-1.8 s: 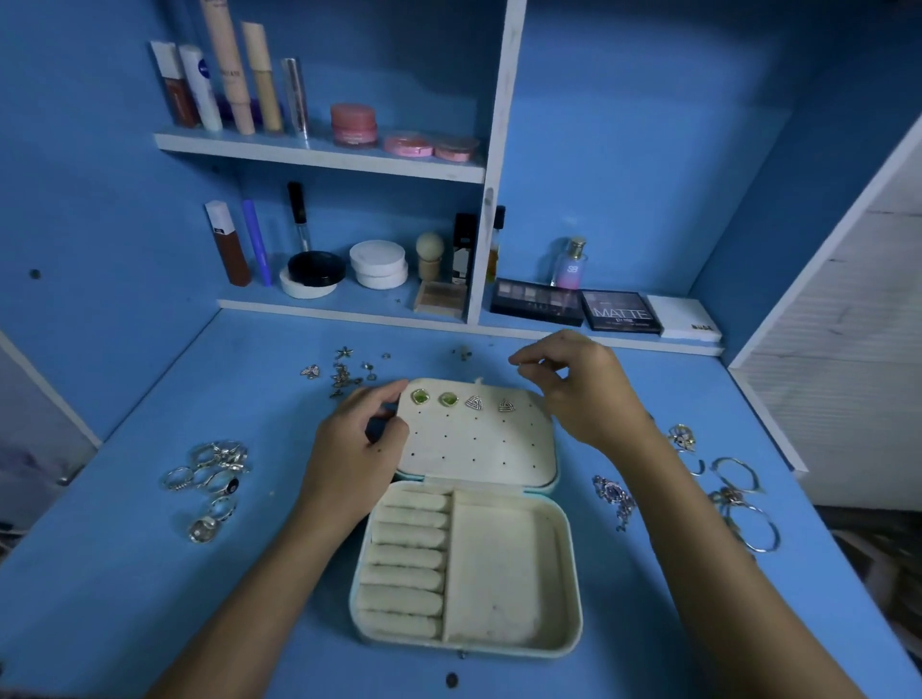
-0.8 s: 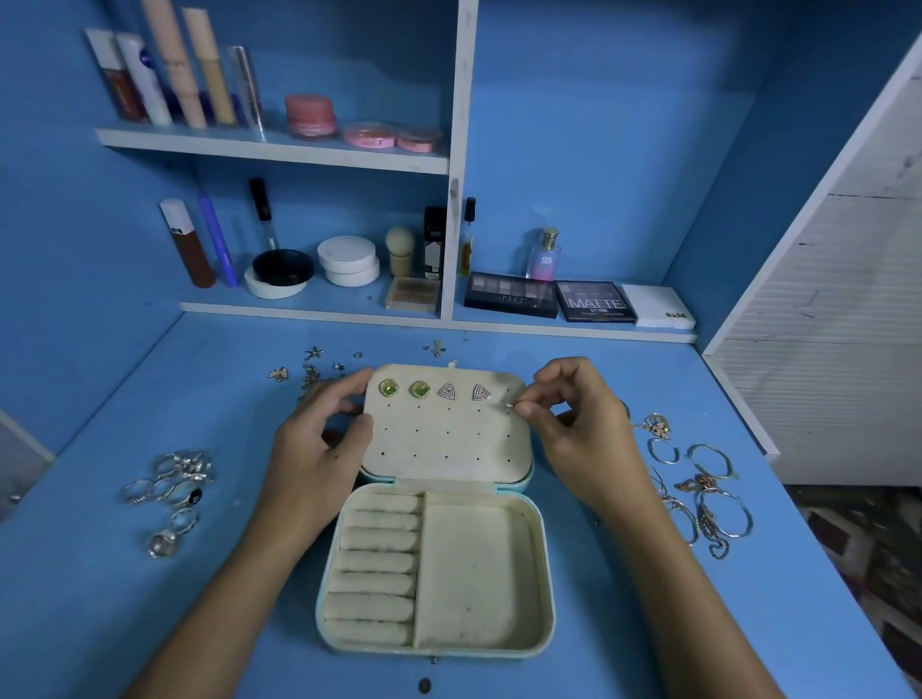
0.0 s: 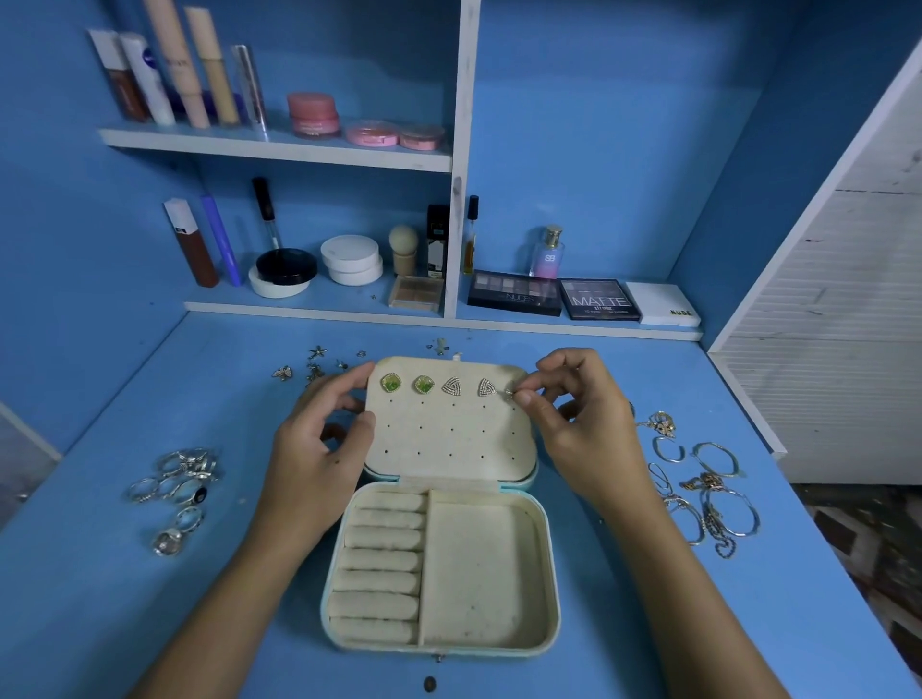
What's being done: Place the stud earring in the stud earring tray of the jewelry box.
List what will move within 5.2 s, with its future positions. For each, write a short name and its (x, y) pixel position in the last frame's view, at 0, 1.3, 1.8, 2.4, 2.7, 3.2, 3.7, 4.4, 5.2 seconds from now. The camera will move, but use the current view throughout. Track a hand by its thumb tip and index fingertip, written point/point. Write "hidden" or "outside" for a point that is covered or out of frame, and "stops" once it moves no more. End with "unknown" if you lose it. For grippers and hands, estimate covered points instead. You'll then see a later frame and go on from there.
cream perforated stud earring tray: (449, 419) (449, 419) (448, 419) (449, 425) (449, 426) (449, 425) (450, 424) (451, 421) (442, 496)
tiny metal earring back: hidden hidden hidden hidden hidden (435, 349) hidden hidden (450, 362)
left hand: (367, 416)/(377, 369) (366, 416)/(378, 368) (367, 417)/(378, 368) (380, 345)/(392, 332) (427, 344)/(431, 335) (428, 348)/(432, 341) (413, 341)/(419, 345) (401, 315)/(415, 316) (436, 358)/(452, 356)
right hand: (517, 393)/(541, 372) (514, 384)/(540, 353) (510, 385)/(508, 378) (507, 385)/(512, 373) (507, 384)/(513, 374) (508, 385)/(511, 374) (510, 385)/(514, 373) (523, 393)/(531, 370) (540, 515)/(556, 505)

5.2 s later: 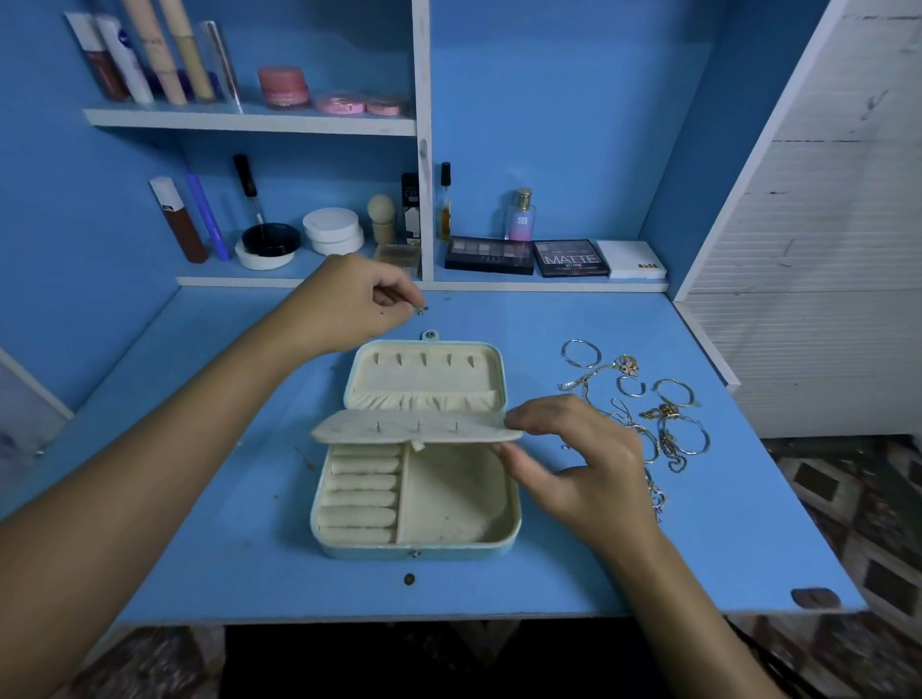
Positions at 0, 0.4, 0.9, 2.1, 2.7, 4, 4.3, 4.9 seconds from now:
tiny metal earring back: (422, 310) (433, 339) (475, 371) (503, 424) (506, 430) hidden hidden hidden
left hand: (409, 307)/(423, 305) (422, 337)/(439, 338) (471, 365)/(479, 367) (496, 417)/(507, 424) (501, 424)/(509, 432) (504, 428)/(506, 436) (505, 436)/(505, 445) (469, 367)/(476, 374)

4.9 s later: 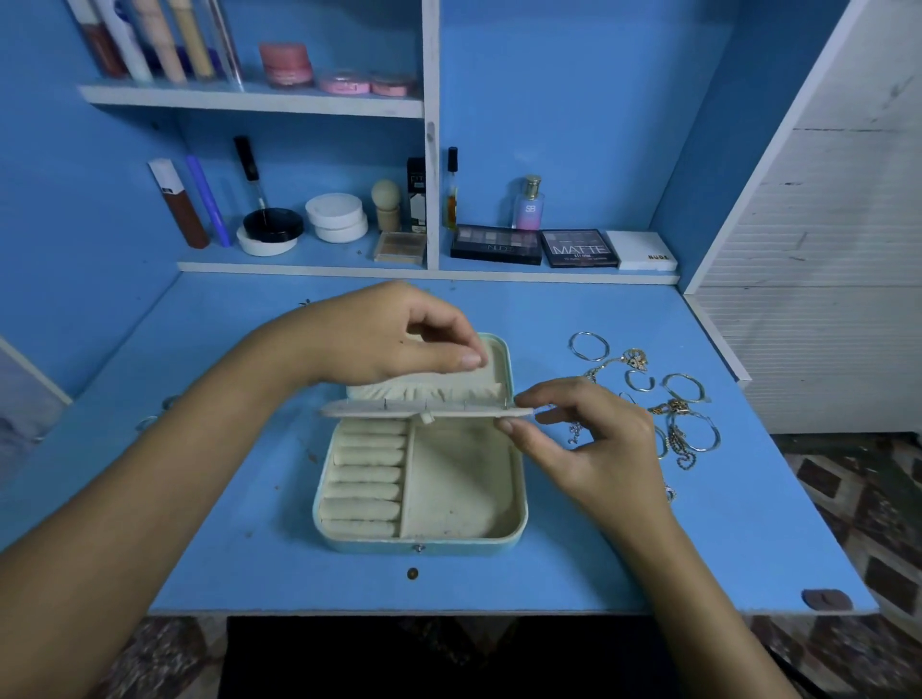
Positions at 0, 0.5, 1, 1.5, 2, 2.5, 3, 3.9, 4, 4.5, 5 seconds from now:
cream perforated stud earring tray: (428, 409) (430, 355) (432, 360) (435, 368) stops
silver starfish stud earring: (305, 303) (305, 303) (305, 303) (305, 303) (305, 303) (305, 303) (305, 303) (330, 272) (340, 270) (405, 266) (492, 304)
left hand: (476, 358)/(483, 365) (340, 283)/(366, 305) (354, 333)/(364, 331) (357, 341)/(364, 342) stops
right hand: (506, 415)/(523, 401) (495, 331)/(506, 307) (508, 314)/(493, 315) (514, 327)/(490, 324) (442, 275)/(427, 280) (346, 276)/(341, 277) (310, 298)/(304, 295) (340, 270)/(337, 273) (349, 269)/(349, 270) (413, 267)/(409, 267) (495, 313)/(492, 301)

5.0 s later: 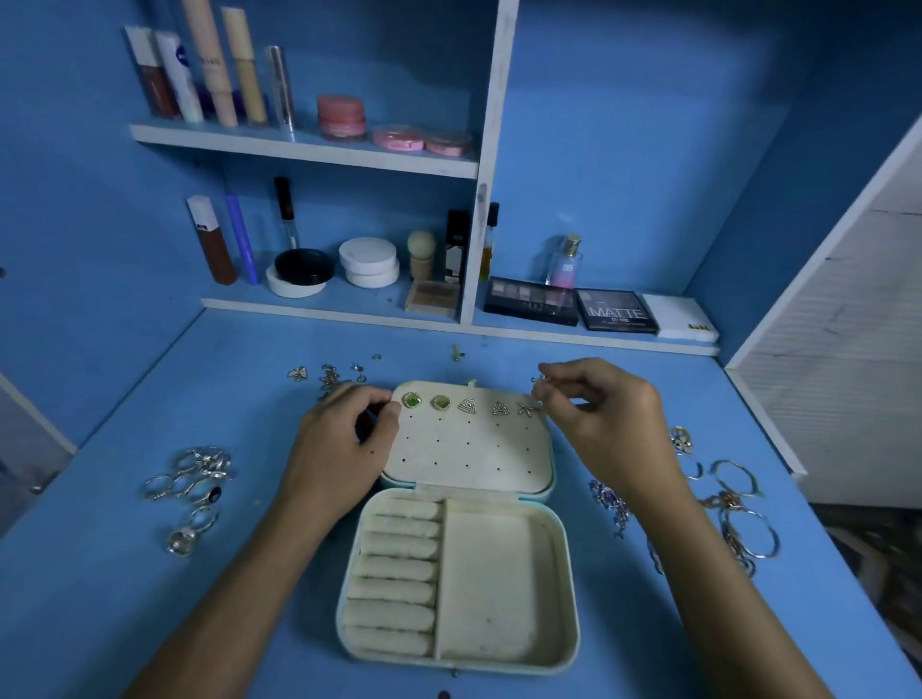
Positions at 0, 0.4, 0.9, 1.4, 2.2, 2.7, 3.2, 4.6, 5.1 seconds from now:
silver starfish stud earring: (539, 379) (555, 405) (546, 416) (532, 418) (537, 416) (534, 418) stops
left hand: (391, 405)/(396, 408) (389, 407)/(397, 410) (389, 405)/(396, 407) (388, 402)/(396, 396) (387, 399)/(392, 391) (386, 401)/(393, 390) (385, 401)/(392, 392) (458, 339)/(460, 341) (465, 346)/(467, 351)
right hand: (541, 388)/(541, 377) (551, 416)/(559, 414) (551, 427)/(549, 420) (540, 429)/(540, 425) (529, 431)/(555, 426) (524, 430)/(543, 424) (549, 406)/(554, 387) (527, 414)/(532, 412) (526, 414)/(533, 412)

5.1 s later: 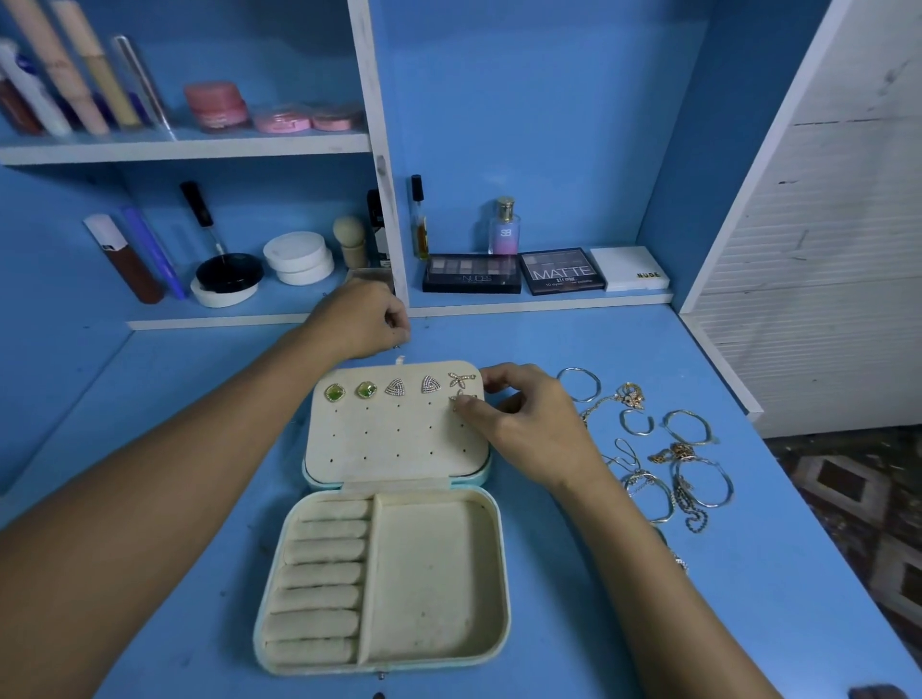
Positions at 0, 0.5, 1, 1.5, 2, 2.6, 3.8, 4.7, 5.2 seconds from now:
cream perforated stud earring tray: (398, 421) (397, 422) (397, 421) (389, 419) (385, 471) (385, 525) (385, 532) stops
tiny metal earring back: hidden hidden (389, 307) (383, 302) (370, 335) (430, 416) (478, 509) (477, 517) hidden
left hand: (404, 331)/(406, 336) (401, 329)/(401, 338) (377, 313)/(382, 312) (373, 300)/(378, 299) (367, 335)/(371, 332) (429, 417)/(429, 415) (477, 497)/(481, 507) (481, 507)/(484, 513) (477, 514)/(493, 524)
right hand: (456, 394)/(465, 391) (456, 392)/(465, 391) (457, 392)/(466, 390) (460, 403)/(470, 386) (475, 476)/(492, 466) (480, 519)/(498, 511) stops

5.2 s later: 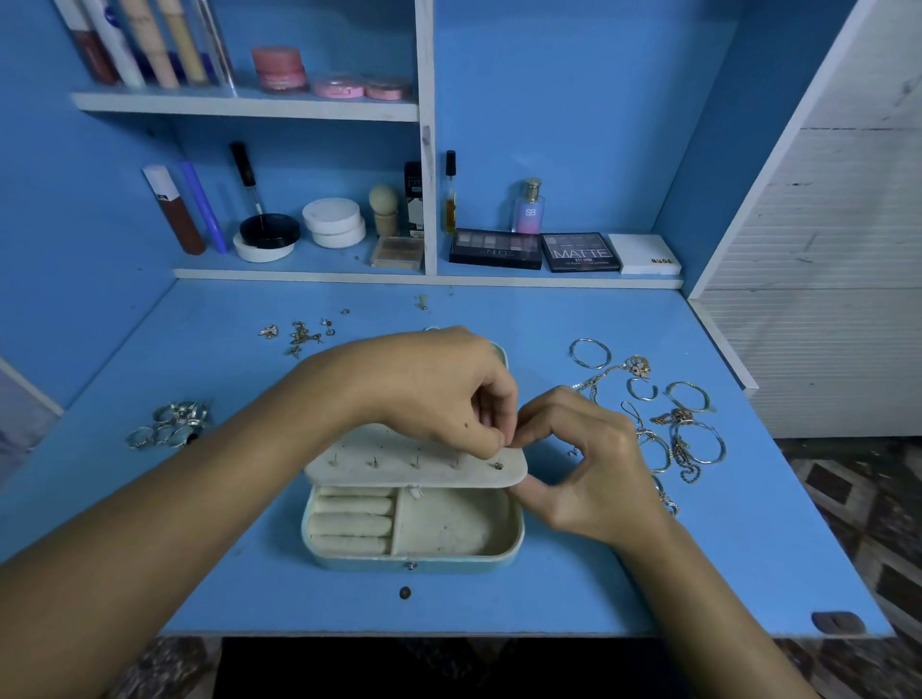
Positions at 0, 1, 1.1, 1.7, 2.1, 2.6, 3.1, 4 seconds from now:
cream perforated stud earring tray: (415, 458) (416, 457) (420, 450) (426, 370) (431, 369) (436, 377) (440, 387) (440, 387)
left hand: (500, 440)/(515, 448) (501, 440)/(520, 438) (499, 425)/(523, 417) (338, 286)/(365, 292) (341, 341)/(356, 331) (353, 362)/(356, 351) (354, 363)/(359, 353) (353, 353)/(359, 358)
right hand: (498, 453)/(517, 446) (497, 449)/(521, 446) (503, 446)/(523, 441) (488, 371)/(514, 351) (489, 351)/(496, 339) (501, 362)/(491, 356) (504, 318)/(491, 328) (260, 320)/(258, 308)

